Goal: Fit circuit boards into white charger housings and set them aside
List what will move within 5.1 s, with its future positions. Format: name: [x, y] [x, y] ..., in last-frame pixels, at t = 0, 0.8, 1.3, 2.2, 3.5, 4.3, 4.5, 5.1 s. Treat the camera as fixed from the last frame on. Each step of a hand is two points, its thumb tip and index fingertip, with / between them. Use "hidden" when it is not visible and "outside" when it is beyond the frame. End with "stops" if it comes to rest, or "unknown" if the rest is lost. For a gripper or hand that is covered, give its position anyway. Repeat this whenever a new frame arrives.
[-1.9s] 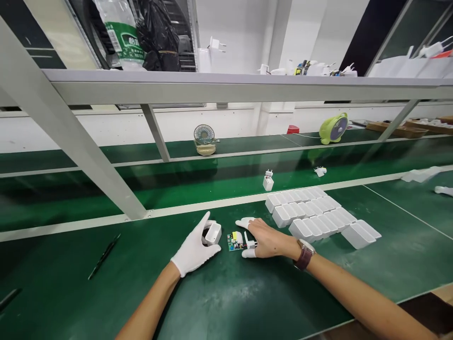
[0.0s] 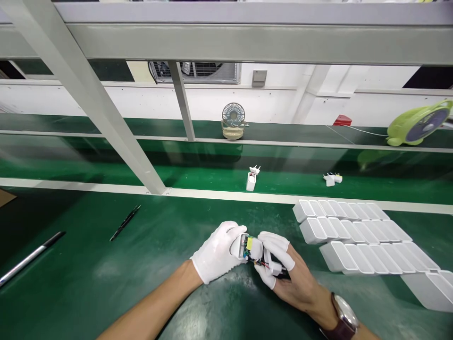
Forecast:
white charger housing: [239, 246] [239, 249] [243, 250] [227, 255] [253, 250] [250, 244] [254, 251] [257, 255]
circuit board with plug cap: [252, 248] [251, 249] [252, 251] [227, 236] [228, 235] [224, 232] [227, 237] [231, 241]
circuit board with plug cap: [333, 179] [333, 179] [333, 179] [333, 179] [333, 179] [282, 189] [281, 216] [268, 216]
left hand: [242, 253]/[246, 229] [245, 255]/[248, 233] [244, 255]/[255, 233] [228, 225]/[228, 222] [227, 189]/[225, 186] [271, 186]/[263, 177] [275, 208]/[270, 194] [233, 259]/[234, 225]
right hand: [266, 265]/[264, 243] [263, 265]/[260, 242] [258, 269]/[258, 243] [245, 255]/[233, 241] [241, 257]/[232, 242] [237, 254]/[235, 242] [242, 255]/[237, 241] [247, 258]/[244, 246]

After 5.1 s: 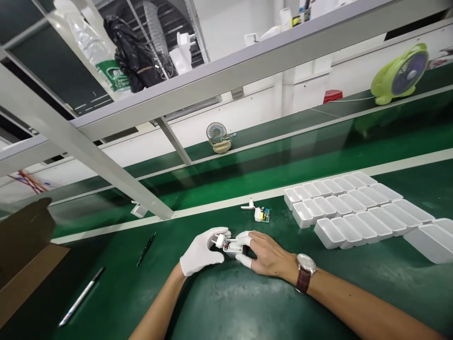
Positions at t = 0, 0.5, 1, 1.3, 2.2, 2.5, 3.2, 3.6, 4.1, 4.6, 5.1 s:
white charger housing: [232, 248] [250, 249] [251, 243] [250, 242] [252, 242] [233, 246] [206, 185] [178, 193] stops
circuit board with plug cap: [261, 214] [261, 214] [261, 214] [261, 214] [261, 214] [261, 214] [261, 214] [261, 214] [261, 214] [260, 207] [247, 226]
white charger housing: [302, 215] [302, 215] [302, 215] [302, 215] [302, 215] [302, 215] [302, 215] [302, 215] [290, 213] [219, 225] [223, 234]
left hand: [225, 258]/[227, 230] [223, 252]/[219, 223] [233, 263]/[220, 223] [239, 258]/[228, 229] [239, 263]/[227, 228] [233, 250]/[229, 244] [211, 189]/[206, 189] [271, 213]/[272, 200] [292, 219]/[289, 224] [222, 227]/[221, 228] [224, 240]/[218, 222]
right hand: [241, 256]/[236, 245] [243, 258]/[229, 250] [242, 245]/[234, 235] [240, 240]/[234, 238] [242, 243]/[236, 233] [241, 260]/[226, 248] [239, 274]/[235, 266] [239, 272]/[237, 265] [241, 270]/[242, 268] [251, 226]/[244, 213] [251, 235]/[244, 221]

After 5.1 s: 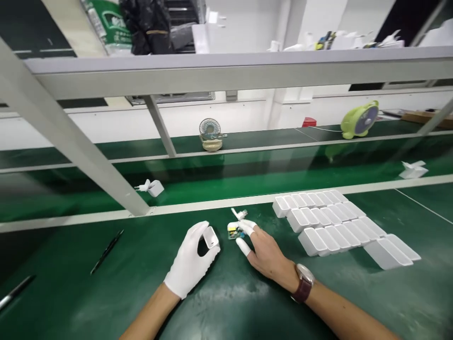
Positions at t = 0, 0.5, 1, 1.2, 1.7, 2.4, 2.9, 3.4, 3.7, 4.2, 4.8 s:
circuit board with plug cap: [236, 230] [231, 238] [231, 238] [229, 237] [230, 246] [228, 251] [228, 250] [229, 250] [229, 250] [226, 257] hidden
white charger housing: [210, 238] [215, 245] [217, 245] [217, 243] [214, 247] [217, 253] [217, 254] [217, 253] [219, 253] [229, 258] [232, 259]
left hand: [212, 244]/[208, 224] [215, 257]/[209, 227] [221, 260]/[211, 226] [221, 257]/[214, 226] [214, 252]/[215, 228] [215, 255]/[219, 233] [216, 254]/[219, 235] [217, 255]/[221, 235] [221, 257]/[222, 236] [227, 259]/[224, 239] [219, 261]/[225, 265]
right hand: [243, 240]/[237, 225] [239, 248]/[234, 228] [239, 245]/[235, 227] [238, 245]/[232, 228] [241, 258]/[234, 241] [239, 262]/[228, 248] [239, 262]/[229, 248] [238, 262]/[228, 247] [235, 265]/[229, 246] [243, 259]/[230, 246] [242, 257]/[229, 244]

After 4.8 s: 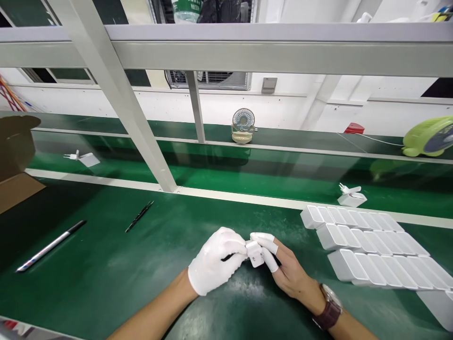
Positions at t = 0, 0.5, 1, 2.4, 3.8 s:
white charger housing: hidden hidden [247, 274] [257, 242] [273, 251]
left hand: [244, 252]/[251, 258] [244, 252]/[254, 256] [231, 225]/[233, 230] unknown
right hand: [265, 255]/[254, 238] [259, 257]/[253, 240] [255, 260]/[246, 246] [253, 259]/[245, 248] [261, 237]/[250, 238]

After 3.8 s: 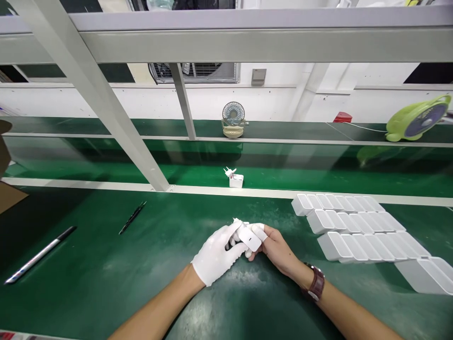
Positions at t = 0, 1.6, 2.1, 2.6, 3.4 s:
white charger housing: [249, 238] [242, 165] [112, 166] stops
white charger housing: [333, 246] [333, 246] [333, 233] [284, 223] [236, 223]
left hand: [243, 244]/[240, 222] [255, 165]/[247, 162] [342, 237]/[346, 229] [296, 230]/[285, 232] [228, 222]/[235, 214]
right hand: [253, 228]/[243, 231] [240, 256]/[239, 250] [242, 253]/[246, 252] [240, 248]/[239, 241] [258, 235]/[254, 216]

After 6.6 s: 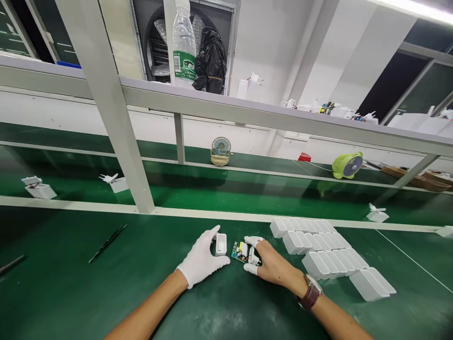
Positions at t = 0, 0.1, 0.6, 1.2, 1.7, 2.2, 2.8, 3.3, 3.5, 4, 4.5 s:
white charger housing: [221, 244] [221, 244] [225, 251] [227, 256] stops
left hand: [224, 257]/[219, 226] [223, 258]/[220, 229] [224, 261]/[227, 234] [225, 261]/[232, 238] [224, 263]/[233, 241] [225, 262]/[234, 242] [228, 262]/[235, 243] stops
right hand: [250, 265]/[246, 238] [249, 261]/[243, 237] [256, 261]/[251, 242] [252, 272]/[248, 255] [251, 272]/[247, 256] [250, 272]/[246, 256] [250, 270]/[246, 254] stops

